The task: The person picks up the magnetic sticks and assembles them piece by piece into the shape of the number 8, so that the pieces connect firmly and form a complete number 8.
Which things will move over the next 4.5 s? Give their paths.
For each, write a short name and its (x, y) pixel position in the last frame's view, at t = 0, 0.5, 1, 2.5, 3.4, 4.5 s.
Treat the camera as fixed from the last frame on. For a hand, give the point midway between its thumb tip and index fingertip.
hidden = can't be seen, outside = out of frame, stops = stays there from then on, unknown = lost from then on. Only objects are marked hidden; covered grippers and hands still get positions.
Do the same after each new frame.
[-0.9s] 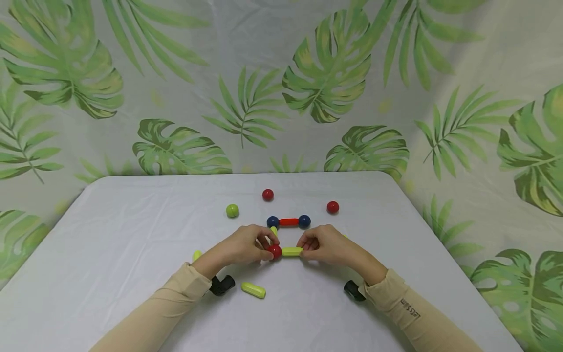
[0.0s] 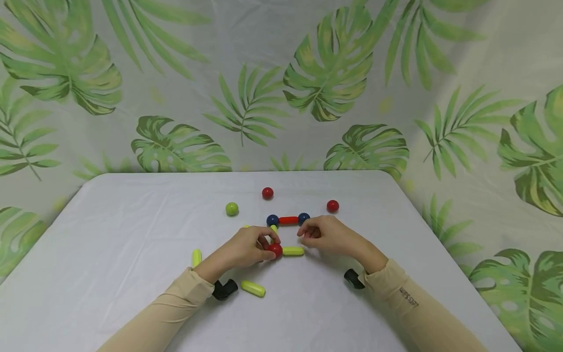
red magnetic ball: (267, 194) (267, 194) (267, 194) (279, 196) (300, 211) (309, 243)
right hand: (306, 240) (293, 207) (278, 193) (281, 198) (302, 212) (312, 243)

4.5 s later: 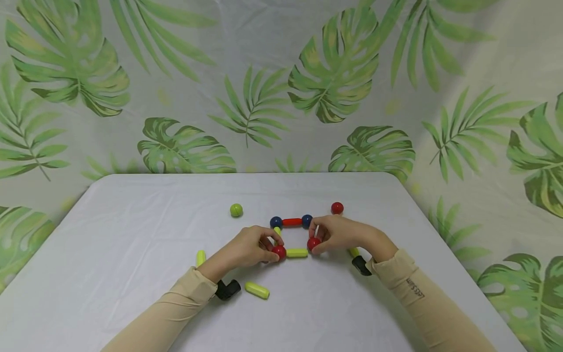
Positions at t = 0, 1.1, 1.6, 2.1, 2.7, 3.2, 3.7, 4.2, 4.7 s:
yellow-green magnetic stick: (257, 290) (257, 290) (257, 290) (257, 290) (257, 290) (256, 290) (257, 294) (265, 293) (275, 285)
right hand: (316, 244) (316, 249) (316, 249) (301, 254) (273, 287) (259, 293) (262, 294) (271, 294) (280, 285)

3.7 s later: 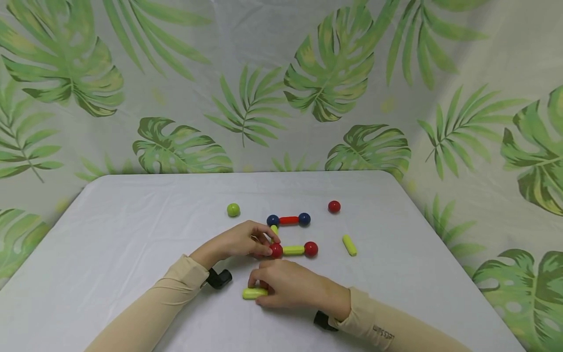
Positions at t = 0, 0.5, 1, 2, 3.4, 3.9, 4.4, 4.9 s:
yellow-green magnetic stick: (255, 293) (263, 293) (273, 284) (300, 231) stops
right hand: (260, 294) (269, 293) (278, 284) (305, 233) (310, 234) stops

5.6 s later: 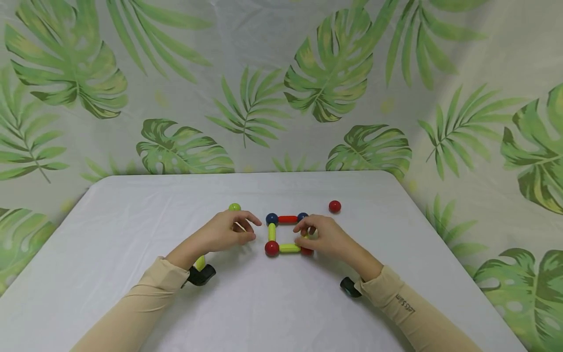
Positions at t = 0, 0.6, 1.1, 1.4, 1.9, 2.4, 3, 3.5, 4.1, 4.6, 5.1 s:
yellow-green magnetic stick: hidden (247, 235) (246, 234) (247, 234) (247, 235) (249, 244) (257, 263) (267, 264) (270, 264) (273, 265) (275, 266)
left hand: (262, 231) (249, 228) (253, 231) (253, 232) (251, 236) (252, 244) (260, 263) (271, 265) (275, 264) stops
right hand: (300, 237) (285, 244) (278, 247) stops

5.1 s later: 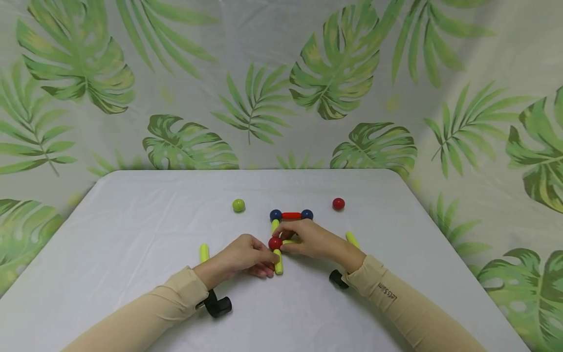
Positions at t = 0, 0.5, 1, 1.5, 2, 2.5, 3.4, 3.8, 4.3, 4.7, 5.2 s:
lime green magnetic ball: (238, 205) (238, 205) (238, 205) (238, 205) (238, 205) (238, 205) (238, 205) (240, 206) (239, 207) (244, 207) (251, 225)
left hand: (281, 260) (283, 261) (281, 260) (280, 259) (270, 247) (256, 221) (246, 200) (248, 203) (246, 206) (249, 207) (257, 225)

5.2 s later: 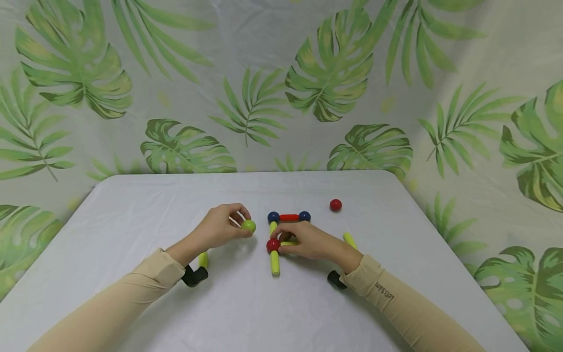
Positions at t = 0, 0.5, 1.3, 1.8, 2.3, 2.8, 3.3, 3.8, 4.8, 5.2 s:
lime green magnetic ball: (248, 227) (258, 265) (273, 284) stops
left hand: (255, 227) (263, 264) (277, 283) stops
right hand: (279, 245) (279, 245) (279, 245) (279, 244) (279, 245) (279, 245) (281, 242) (304, 235) (346, 241) (348, 244)

